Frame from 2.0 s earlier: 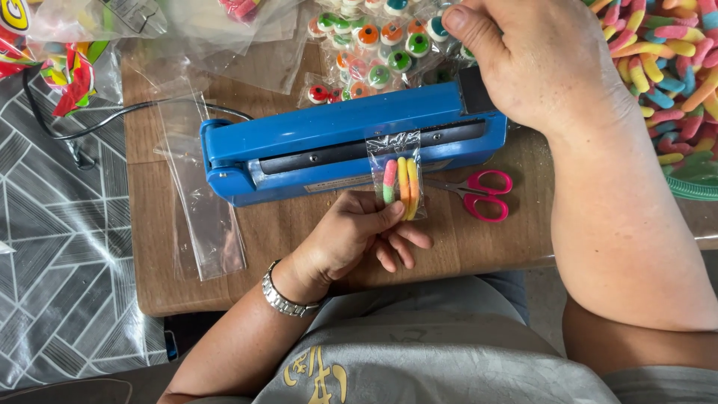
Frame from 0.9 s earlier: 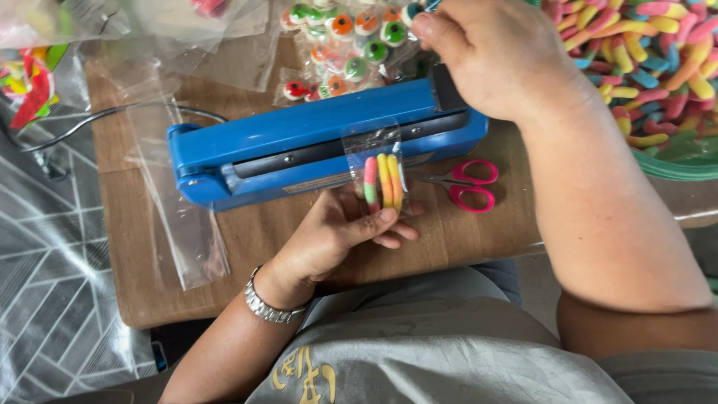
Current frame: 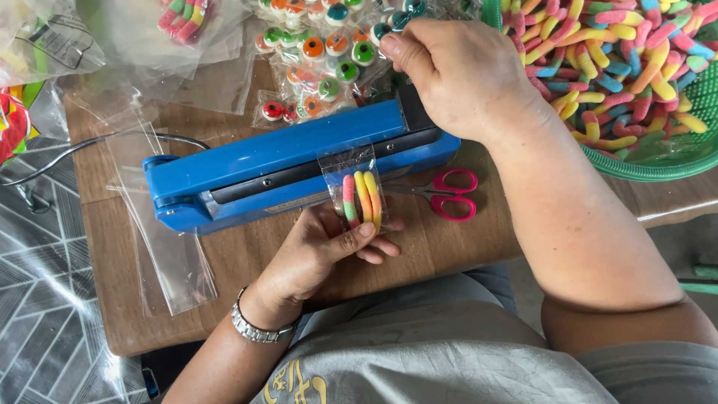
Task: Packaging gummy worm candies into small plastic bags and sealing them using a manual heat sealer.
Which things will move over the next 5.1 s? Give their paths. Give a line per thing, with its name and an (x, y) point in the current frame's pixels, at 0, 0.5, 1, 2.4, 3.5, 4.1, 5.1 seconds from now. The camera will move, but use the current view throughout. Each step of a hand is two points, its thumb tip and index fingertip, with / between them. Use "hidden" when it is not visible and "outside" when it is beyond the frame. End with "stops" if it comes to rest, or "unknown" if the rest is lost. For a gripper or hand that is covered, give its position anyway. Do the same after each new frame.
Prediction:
blue heat sealer with black-handled lever: (303, 153) (308, 146) (329, 115) stops
clear plastic bag with gummy worms: (356, 183) (356, 180) (353, 178) (343, 183) (355, 177) (352, 173) (381, 208)
left hand: (375, 227)/(389, 215) (374, 228)/(389, 218) (374, 230)/(389, 211) (373, 242)/(380, 212) (376, 236)/(383, 218) (360, 219)/(368, 184) (380, 240)/(380, 230)
right hand: (388, 41)/(410, 66) (395, 34)/(402, 67) (505, 71)/outside (331, 257)/(338, 146) (373, 132)/(375, 126) (388, 129)/(365, 127) (412, 220)/(399, 189)

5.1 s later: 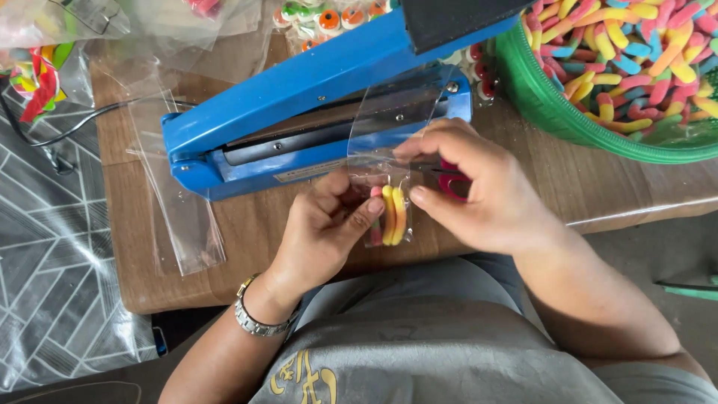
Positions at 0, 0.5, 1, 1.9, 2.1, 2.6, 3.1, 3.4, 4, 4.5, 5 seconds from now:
clear plastic bag with gummy worms: (384, 174) (378, 170) (412, 176) (384, 170) (386, 186) (380, 191) (377, 184) (385, 180) (398, 186) stops
pair of pink gummy worms with yellow and green bands: hidden hidden hidden hidden outside (690, 35) (681, 20) (573, 53) (495, 119) (433, 142) (424, 132)
orange and yellow gummy worm: hidden hidden hidden hidden hidden hidden (618, 41) (458, 166) stops
left hand: (381, 205)/(383, 197) (391, 197)/(391, 185) (400, 147)/(404, 142) (372, 150)/(371, 146) (377, 147)/(380, 141) (387, 147)/(386, 138) (386, 154)/(389, 159) (385, 144)/(399, 136) (406, 157)/(421, 135) (408, 164)/(418, 149) (400, 155)/(408, 134)
right hand: (414, 187)/(402, 157) (391, 191)/(389, 182) (520, 109)/(524, 98) (694, 32)/(694, 2) (688, 23)/outside (680, 9)/(689, 7) (686, 34)/(691, 6) (613, 25)/(602, 14) (556, 66)/(525, 86) (450, 95)/(416, 124) (413, 136)/(418, 117)

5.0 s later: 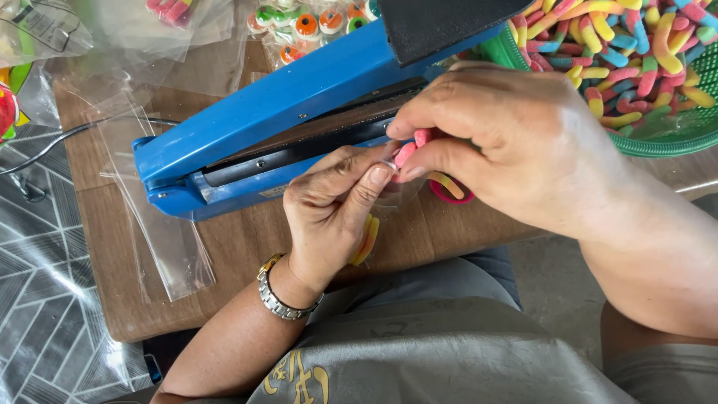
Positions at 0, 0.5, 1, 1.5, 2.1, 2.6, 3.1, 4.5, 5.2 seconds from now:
clear plastic bag with gummy worms: (381, 205) (380, 204) (374, 197) (371, 201) (373, 201) (369, 206) (366, 208) (395, 200) (399, 188)
pair of pink gummy worms with yellow and green bands: (409, 149) (402, 165) (390, 156) (396, 165) (394, 167) (387, 180) (384, 185) (411, 173) (413, 174)
orange and yellow gummy worm: (445, 183) (445, 183) (448, 172) (402, 113) (414, 118) (390, 139) (379, 164) (399, 148) (405, 150)
left hand: (386, 171)/(394, 149) (380, 166)/(389, 146) (368, 162)/(371, 137) (372, 168)/(378, 142) (375, 168)/(378, 143) (371, 165)/(372, 143) (371, 167)/(366, 162) (389, 186)/(410, 177) (413, 200)/(406, 170)
right hand: (398, 154)/(403, 135) (415, 152)/(424, 127) (457, 191)/(455, 164) (411, 126)/(425, 94) (435, 115)/(434, 97) (392, 140)/(402, 127) (386, 166)/(383, 161) (426, 153)/(425, 139) (422, 154)/(424, 139)

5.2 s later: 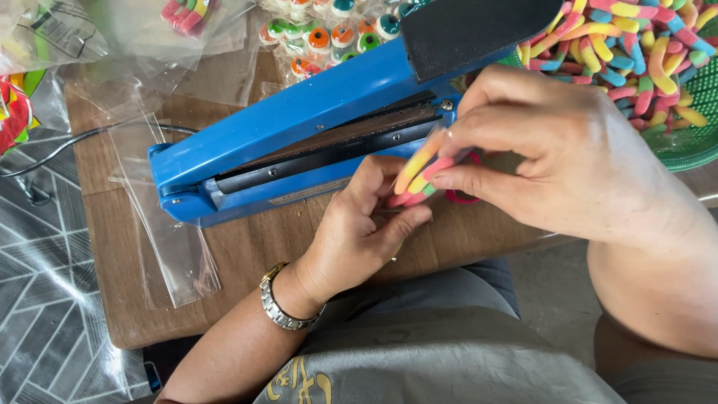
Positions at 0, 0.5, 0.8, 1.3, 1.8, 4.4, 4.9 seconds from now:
blue heat sealer with black-handled lever: (334, 99) (334, 99) (334, 99) (334, 99) (334, 99) (309, 132) (309, 129)
clear plastic bag with gummy worms: (409, 200) (419, 206) (409, 205) (395, 218) (431, 216) (391, 221) (388, 219)
pair of pink gummy worms with yellow and green bands: (423, 186) (434, 187) (426, 181) (402, 180) hidden (381, 173) (381, 171)
orange and yellow gummy worm: (416, 163) (422, 175) (405, 181) (383, 180) (423, 212) (361, 172) (361, 171)
left hand: (422, 211)/(415, 182) (429, 220)/(424, 184) (419, 211)/(421, 183) (404, 200)/(413, 169) (438, 224)/(437, 220) (382, 192)/(394, 193) (383, 196)/(393, 193)
right hand: (433, 168)/(437, 153) (446, 168)/(454, 161) (425, 170)/(420, 150) (396, 178)/(394, 156) (433, 206)/(449, 191) (387, 12)/outside (388, 23)/(404, 26)

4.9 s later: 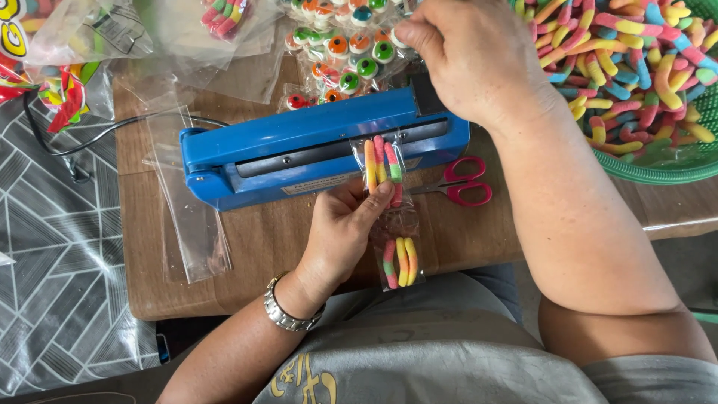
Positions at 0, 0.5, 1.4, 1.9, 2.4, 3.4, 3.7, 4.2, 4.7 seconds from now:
blue heat sealer with black-handled lever: (325, 125) (324, 130) (322, 130) (323, 130) (323, 132) (347, 94) stops
left hand: (389, 188)/(399, 188) (399, 208)/(403, 206) (403, 209)/(409, 214) (407, 209)/(406, 218) (412, 218)/(413, 196) (400, 206)/(391, 198) (395, 206)/(395, 191) (396, 206)/(395, 189) (396, 207)/(390, 192)
right hand: (402, 31)/(417, 35) (394, 52)/(421, 69) (398, 51)/(418, 68) (403, 49)/(422, 66) (405, 46)/(423, 61) (394, 207)/(401, 119) (359, 228)/(368, 121) (370, 209)/(369, 113) (365, 192)/(368, 121)

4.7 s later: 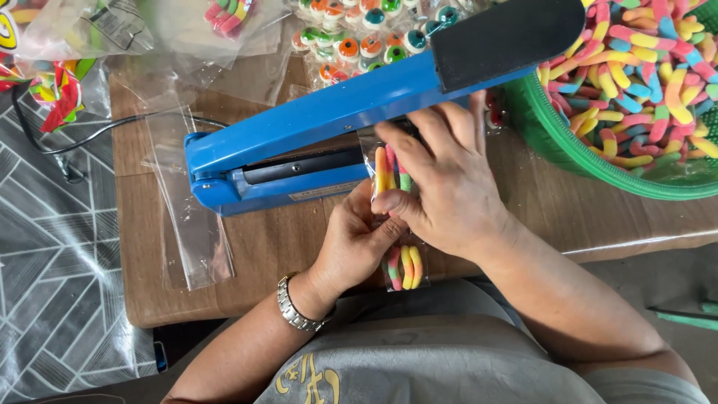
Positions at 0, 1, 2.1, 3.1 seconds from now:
clear plastic bag with gummy worms: (397, 215) (397, 231) (414, 225) (444, 244)
pink-handled scissors: (481, 190) (481, 190) (513, 284) (495, 282)
pair of pink gummy worms with yellow and green bands: (397, 171) (409, 202) (441, 183) (475, 213)
orange and yellow gummy worm: (381, 174) (392, 196) (426, 167) (463, 194)
left hand: (409, 214)/(402, 199) (399, 245)/(383, 180) (414, 251)/(442, 189) (439, 277)/(478, 219)
right hand: (384, 202)/(384, 126) (492, 171)/(497, 164) (500, 303)/(477, 254) (475, 312)/(462, 270)

